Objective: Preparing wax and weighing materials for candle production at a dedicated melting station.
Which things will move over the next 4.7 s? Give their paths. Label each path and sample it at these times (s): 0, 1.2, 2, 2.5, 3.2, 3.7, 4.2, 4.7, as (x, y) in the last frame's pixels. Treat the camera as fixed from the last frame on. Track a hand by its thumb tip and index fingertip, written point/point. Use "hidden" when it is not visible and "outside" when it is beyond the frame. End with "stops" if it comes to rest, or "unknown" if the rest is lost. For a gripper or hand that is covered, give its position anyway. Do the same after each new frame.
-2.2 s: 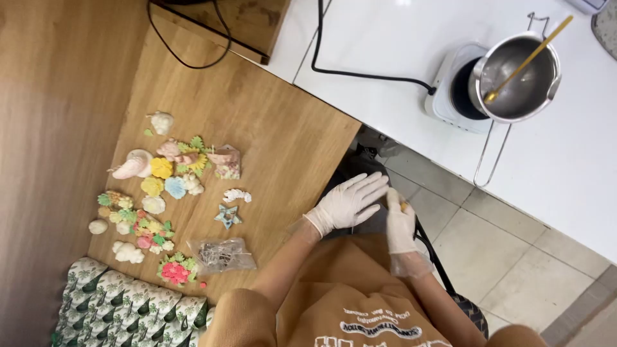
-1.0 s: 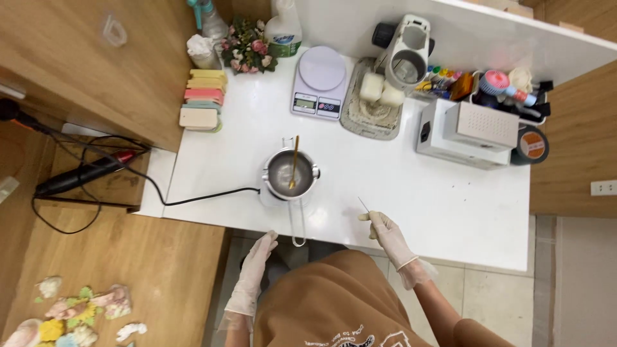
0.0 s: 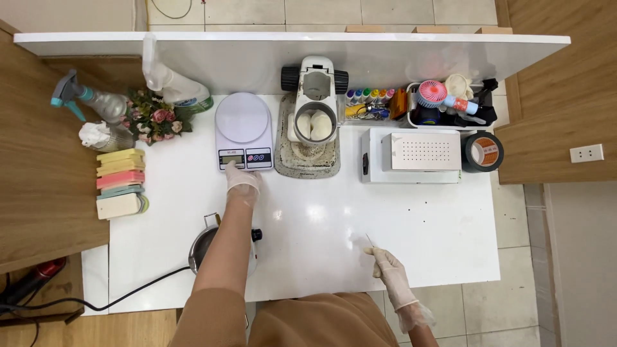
lavender digital kitchen scale: (244, 132) (258, 269) (112, 326) (115, 332) (115, 339) (122, 331) (118, 330) (103, 326)
thin metal scraping tool: (371, 243) (322, 213) (249, 270) (194, 314) (184, 318) (192, 305) (188, 303) hidden
steel melting pot with wire handle: (210, 251) (210, 251) (210, 251) (210, 251) (210, 251) (210, 251) (210, 251) (199, 262)
left hand: (230, 162)/(245, 162) (218, 274)/(225, 260) (142, 344)/(135, 310) (133, 333)/(120, 316) (133, 341)/(121, 320) (138, 332)/(127, 315) (139, 328)/(126, 313) (122, 331)/(108, 314)
right hand: (375, 250)/(364, 255) (343, 214)/(321, 211) (214, 294)/(214, 295) (197, 323)/(192, 303) (202, 328)/(191, 318) (207, 317)/(200, 305) (203, 313)/(199, 300) (221, 298)/(220, 285)

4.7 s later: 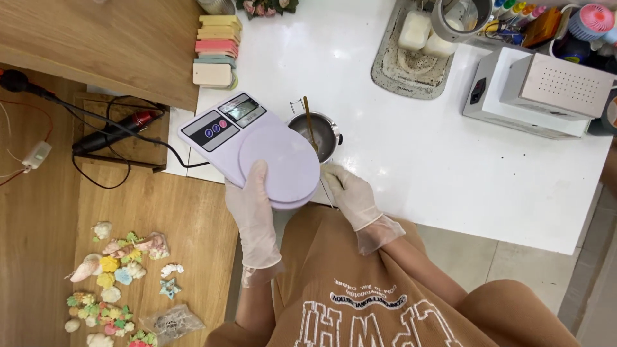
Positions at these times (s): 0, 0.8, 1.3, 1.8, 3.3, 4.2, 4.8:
lavender digital kitchen scale: (253, 150) (240, 170) (256, 160) (259, 164) stops
left hand: (260, 164)/(242, 151) (244, 181)/(231, 171) (263, 171)/(247, 159) (265, 172)/(251, 162) (266, 171)/(254, 160) (266, 168)/(252, 157) (267, 172)/(252, 163)
right hand: (326, 177)/(325, 167) (324, 144)/(326, 137) (318, 186)/(311, 172) (317, 182)/(311, 168) (315, 179)/(308, 168) (317, 181)/(311, 170) (318, 176)/(311, 166)

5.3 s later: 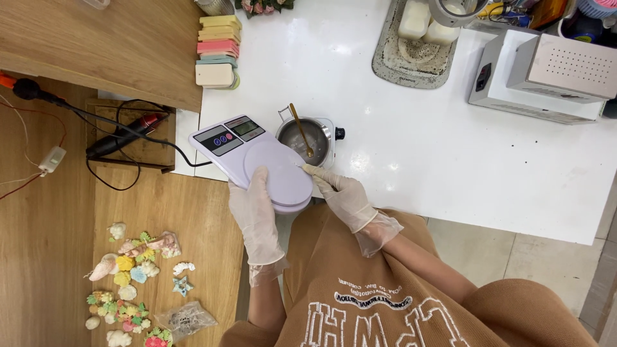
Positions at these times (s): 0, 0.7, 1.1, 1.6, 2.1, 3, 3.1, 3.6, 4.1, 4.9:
thin metal scraping tool: (305, 169) (301, 162) (307, 163) (302, 163) (305, 156) (303, 165) (303, 162) stops
right hand: (315, 179)/(309, 168) (313, 175)/(308, 163) (320, 176)/(315, 162) (314, 176)/(309, 163) stops

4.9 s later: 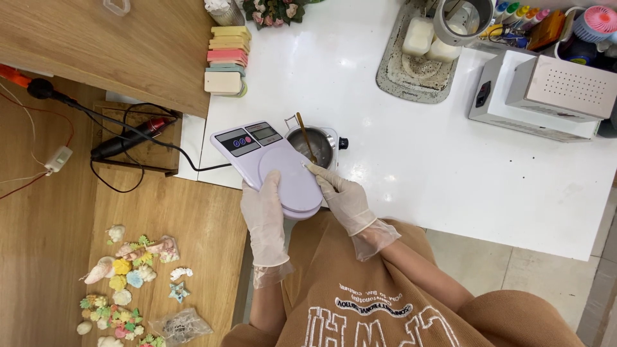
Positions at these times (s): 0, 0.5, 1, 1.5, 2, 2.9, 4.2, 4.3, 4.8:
lavender digital kitchen scale: (268, 169) (264, 167) (262, 168) (256, 168) stops
thin metal scraping tool: (309, 167) (307, 172) (308, 166) (328, 164) (332, 168) (330, 171) (328, 174) (329, 174) (336, 175)
left hand: (274, 171)/(260, 163) (270, 171)/(258, 163) (268, 171)/(254, 164) (259, 171)/(247, 165) stops
right hand: (319, 178)/(314, 166) (321, 184)/(315, 172) (318, 179)/(312, 168) (336, 174)/(335, 164) (343, 181)/(337, 168) (337, 182)/(334, 169) (338, 185)/(334, 173) (340, 186)/(335, 173) (347, 187)/(342, 175)

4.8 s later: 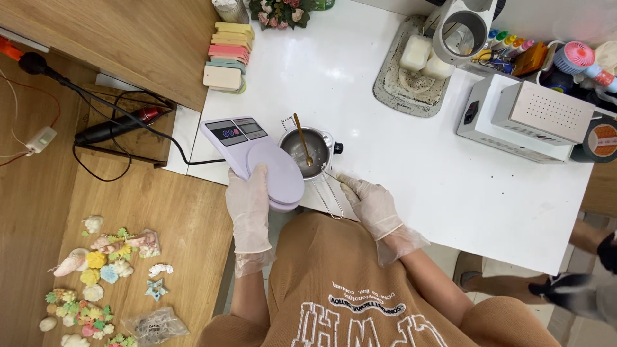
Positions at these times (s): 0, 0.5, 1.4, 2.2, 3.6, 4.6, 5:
lavender digital kitchen scale: (254, 162) (254, 161) (254, 160) (254, 159) (253, 159) (265, 165) (266, 164)
thin metal scraping tool: (332, 175) (326, 177) (331, 175) (332, 172) (337, 178) (329, 174) (316, 183)
right hand: (342, 188)/(338, 176) (340, 190)/(327, 174) (341, 184)/(339, 177) (341, 186)/(338, 176) (350, 178)/(340, 186) (342, 187)/(337, 176) (330, 194)/(324, 185)

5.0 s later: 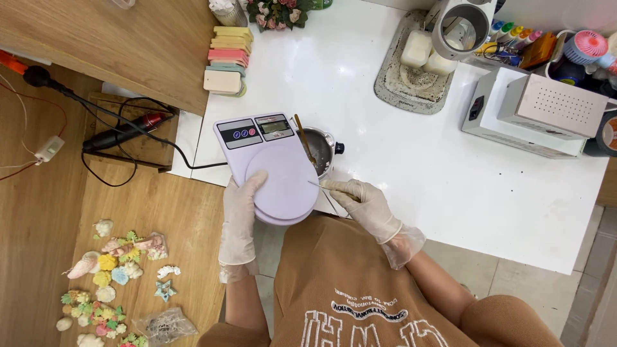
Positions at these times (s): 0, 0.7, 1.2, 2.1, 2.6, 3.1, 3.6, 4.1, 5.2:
lavender digital kitchen scale: (268, 168) (262, 168) (260, 168) (264, 163) (264, 164) (265, 165) (262, 166) (260, 160) (248, 167)
thin metal scraping tool: (319, 185) (313, 178) (311, 176) (315, 176) (311, 178) (319, 176) (311, 175) (317, 166) (326, 164)
left hand: (259, 173)/(256, 162) (255, 172)/(251, 162) (254, 173)/(248, 164) (260, 165)/(252, 159) (260, 165)/(251, 161) (262, 164)/(255, 159) (257, 165)/(251, 161) (258, 164)/(251, 159) (245, 172)/(240, 166)
right hand: (333, 197)/(327, 188) (324, 190)/(317, 182) (321, 184)/(315, 176) (327, 187)/(320, 179) (325, 187)/(318, 180) (328, 183)/(322, 174) (322, 184)/(317, 177) (328, 180)/(323, 172) (338, 171)/(330, 169)

